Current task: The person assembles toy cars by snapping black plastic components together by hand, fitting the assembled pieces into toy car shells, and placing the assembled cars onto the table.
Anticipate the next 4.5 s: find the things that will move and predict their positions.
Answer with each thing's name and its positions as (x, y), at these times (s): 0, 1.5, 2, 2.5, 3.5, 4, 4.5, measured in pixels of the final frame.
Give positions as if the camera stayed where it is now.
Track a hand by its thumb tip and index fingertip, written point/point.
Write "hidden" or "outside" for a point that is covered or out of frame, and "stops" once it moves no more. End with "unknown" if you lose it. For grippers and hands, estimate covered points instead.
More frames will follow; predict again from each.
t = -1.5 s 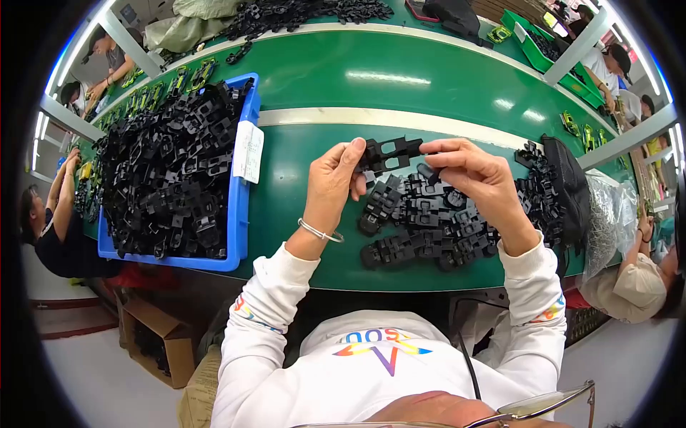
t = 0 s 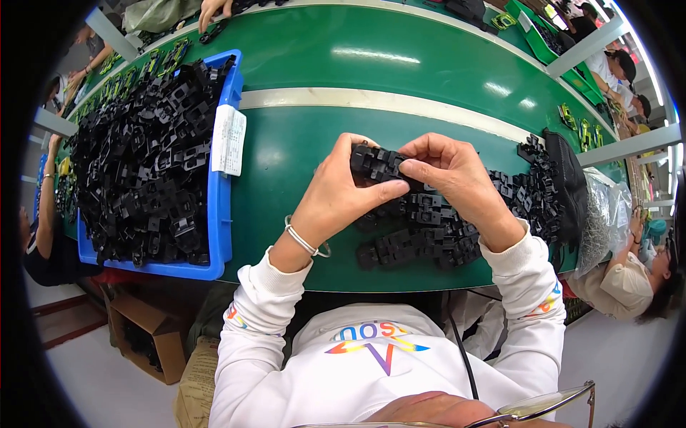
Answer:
black plastic car chassis: (381, 166) (323, 142) stops
black plastic car chassis: hidden hidden hidden (132, 141) (380, 141) (364, 152) (375, 152)
small black plastic clip: hidden (516, 141) (511, 134) (467, 153) (404, 159) (384, 153) (391, 149)
left hand: (401, 174)/(372, 152) (300, 158)/(265, 128) (163, 132)/(153, 120) (138, 133)/(132, 141) (347, 129)/(361, 162) (339, 126)/(364, 146) (370, 141)/(369, 151)
right hand: (404, 166)/(402, 158) (516, 147)/(519, 146) (513, 139)/(511, 135) (478, 161)/(470, 154) (420, 163)/(418, 158) (392, 153)/(400, 161) (396, 154)/(395, 148)

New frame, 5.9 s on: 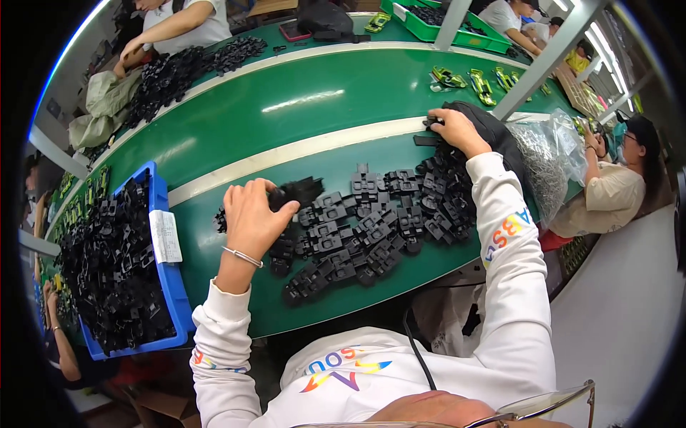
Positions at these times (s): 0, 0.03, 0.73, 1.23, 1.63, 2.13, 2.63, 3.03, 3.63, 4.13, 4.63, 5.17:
black plastic car chassis: hidden hidden hidden hidden hidden hidden (132, 194) (135, 219) (254, 223) (245, 228) (257, 223) (250, 223)
small black plastic clip: (432, 122) (428, 121) (420, 146) (411, 149) (396, 153) (355, 164) (333, 184) (324, 192) (279, 210) (261, 217) (275, 211) (276, 213)
left hand: (288, 204)/(265, 187) (289, 208)/(267, 191) (129, 253)/(121, 244) (138, 200)/(130, 193) (127, 195)/(123, 192) (136, 190)/(127, 187) (136, 194)/(130, 196) (126, 212)/(123, 190) (231, 207)/(250, 208) (223, 215)/(243, 213) (280, 229)/(255, 210) (263, 229)/(245, 206)
right hand: (431, 121)/(431, 112) (430, 122)/(430, 113) (429, 153)/(426, 146) (424, 159)/(423, 154) (400, 159)/(389, 152) (359, 178)/(347, 156) (337, 198)/(322, 177) (327, 206)/(312, 181) (282, 212)/(275, 200) (268, 213)/(265, 196) (278, 214)/(278, 202) (281, 211)/(274, 200)

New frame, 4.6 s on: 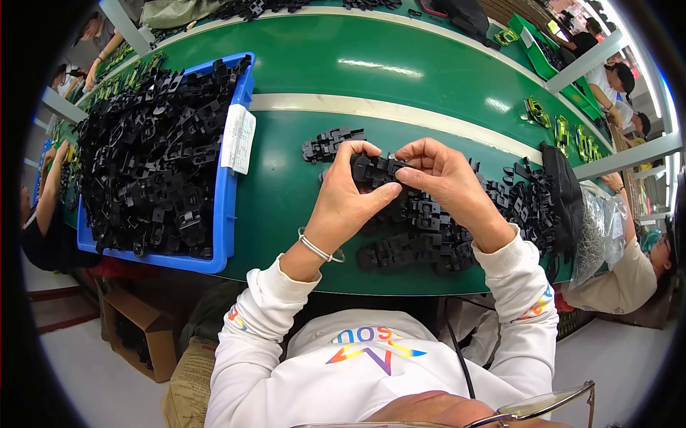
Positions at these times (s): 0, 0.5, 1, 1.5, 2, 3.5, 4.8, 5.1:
black plastic car chassis: (376, 171) (375, 169) (328, 206) stops
black plastic car chassis: hidden hidden hidden hidden hidden (387, 149) (381, 167) (379, 169)
small black plastic clip: hidden hidden hidden (509, 163) (515, 163) (429, 171) (402, 162) (399, 164)
left hand: (398, 189)/(375, 156) (380, 180)/(364, 147) (318, 204)/(300, 179) (245, 218)/(235, 190) (196, 99)/(187, 92) (366, 146)/(381, 154) (369, 138)/(380, 152) (372, 142)/(373, 152)
right hand: (400, 173)/(399, 160) (410, 172)/(399, 157) (499, 163)/(498, 153) (507, 173)/(507, 158) (507, 173)/(513, 158) (446, 180)/(434, 161) (402, 165)/(401, 152) (398, 170)/(395, 150)

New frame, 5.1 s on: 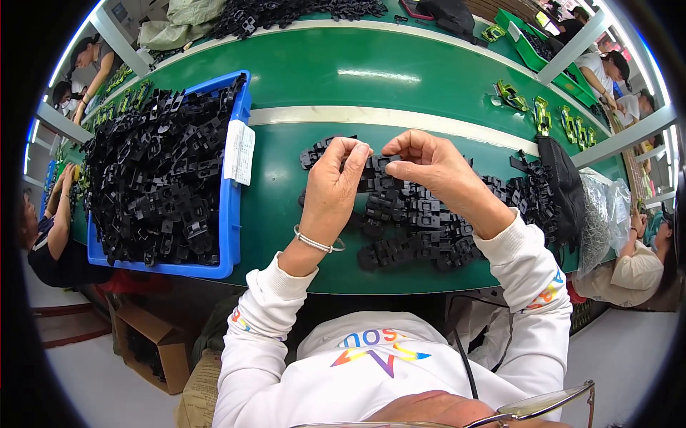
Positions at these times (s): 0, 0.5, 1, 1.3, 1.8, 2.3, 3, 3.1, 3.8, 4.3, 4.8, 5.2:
black plastic car chassis: (372, 171) (384, 173) (381, 177) (365, 184) (275, 173) (302, 185) stops
black plastic car chassis: hidden hidden hidden hidden hidden hidden (188, 135) (196, 141) (369, 149) (384, 159) (384, 169) (389, 167)
small black plastic clip: (390, 165) (408, 169) hidden hidden hidden hidden hidden hidden hidden hidden hidden hidden
small black plastic clip: hidden hidden hidden hidden (503, 150) (522, 152) (463, 166) (458, 166) (417, 179) (418, 167) (407, 167) (409, 163)
left hand: (362, 146)/(365, 155) (374, 145)/(373, 154) (389, 157)/(376, 158) (376, 189)/(361, 167) (289, 165)/(272, 164) (236, 161)/(227, 146) (178, 116)/(173, 121) (178, 117)/(179, 123) (347, 161)/(349, 143) (362, 178)/(364, 160) (386, 184)/(379, 153) (388, 179)/(379, 150)
right hand: (389, 170)/(386, 152) (394, 182)/(391, 160) (398, 175)/(392, 168) (420, 185)/(406, 170) (511, 151)/(516, 148) (525, 152)/(525, 149) (472, 167)/(461, 153) (466, 167)/(454, 152) (430, 178)/(414, 157) (434, 163)/(418, 146) (415, 166)/(405, 151) (412, 164)/(408, 148)

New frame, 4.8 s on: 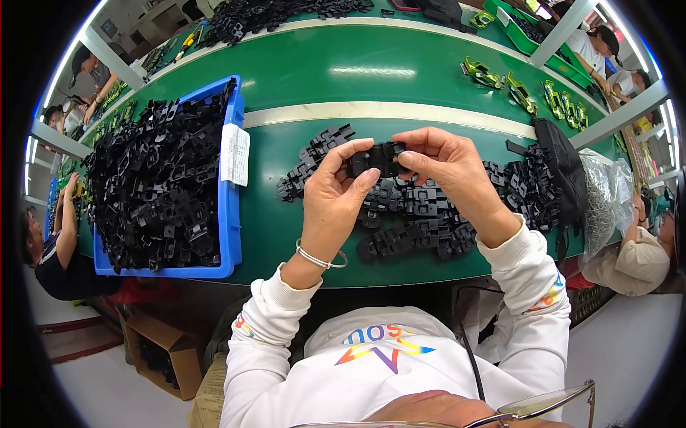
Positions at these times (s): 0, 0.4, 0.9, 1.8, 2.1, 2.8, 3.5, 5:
black plastic car chassis: (375, 160) (380, 158) (379, 161) (405, 148) (490, 133) (485, 85) (340, 137) (331, 134)
lime green toy car shell: (482, 75) (482, 75) (482, 75) (482, 75) (482, 75) (432, 64) (330, 139) (326, 131)
left hand: (378, 175)/(368, 145) (379, 170)/(369, 142) (395, 175)/(374, 141) (406, 161)/(386, 119) (455, 91)/(444, 55) (438, 86)/(420, 50) (266, 128)/(327, 96) (271, 128)/(327, 99)
right hand: (405, 155)/(395, 141) (403, 154)/(399, 138) (395, 163)/(388, 149) (423, 175)/(426, 129) (491, 158)/(497, 127) (492, 114)/(494, 85) (352, 168)/(363, 114) (371, 161)/(358, 120)

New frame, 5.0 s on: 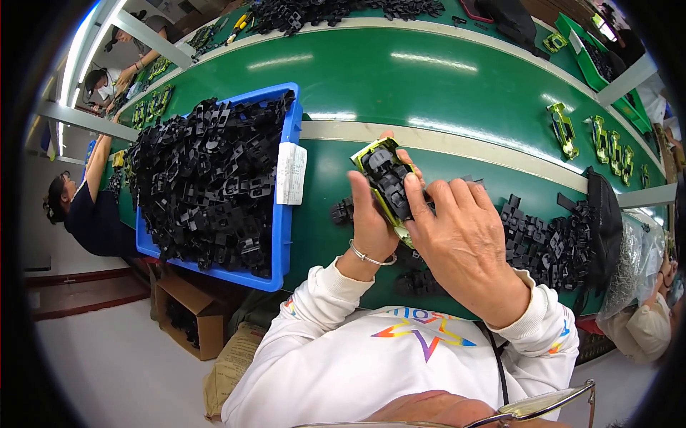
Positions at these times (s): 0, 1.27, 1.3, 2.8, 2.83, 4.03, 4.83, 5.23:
black plastic car chassis: (459, 191) (459, 191) (459, 191) (450, 190) (450, 188) (390, 169) (398, 173) (401, 176)
black plastic car chassis: (391, 182) (439, 146) (442, 138) (326, 66) stops
lime green toy car shell: (388, 188) (439, 153) (441, 145) (326, 66) stops
lime green toy car shell: hidden hidden hidden (354, 158) (357, 157) (381, 168) (392, 179) (398, 181)
left hand: (333, 173)/(391, 138) (429, 146)/(429, 131) (427, 137)/(428, 126) (328, 145)/(360, 141) (331, 145)/(363, 141) (350, 159)/(390, 133) (358, 166)/(404, 140) (402, 179)/(417, 151)
right hand: (425, 219)/(421, 178) (430, 121)/(423, 122) (433, 117)/(426, 116) (471, 202)/(459, 168) (471, 201)/(460, 166) (397, 197)/(411, 151) (409, 210)/(420, 160) (423, 210)/(427, 166)

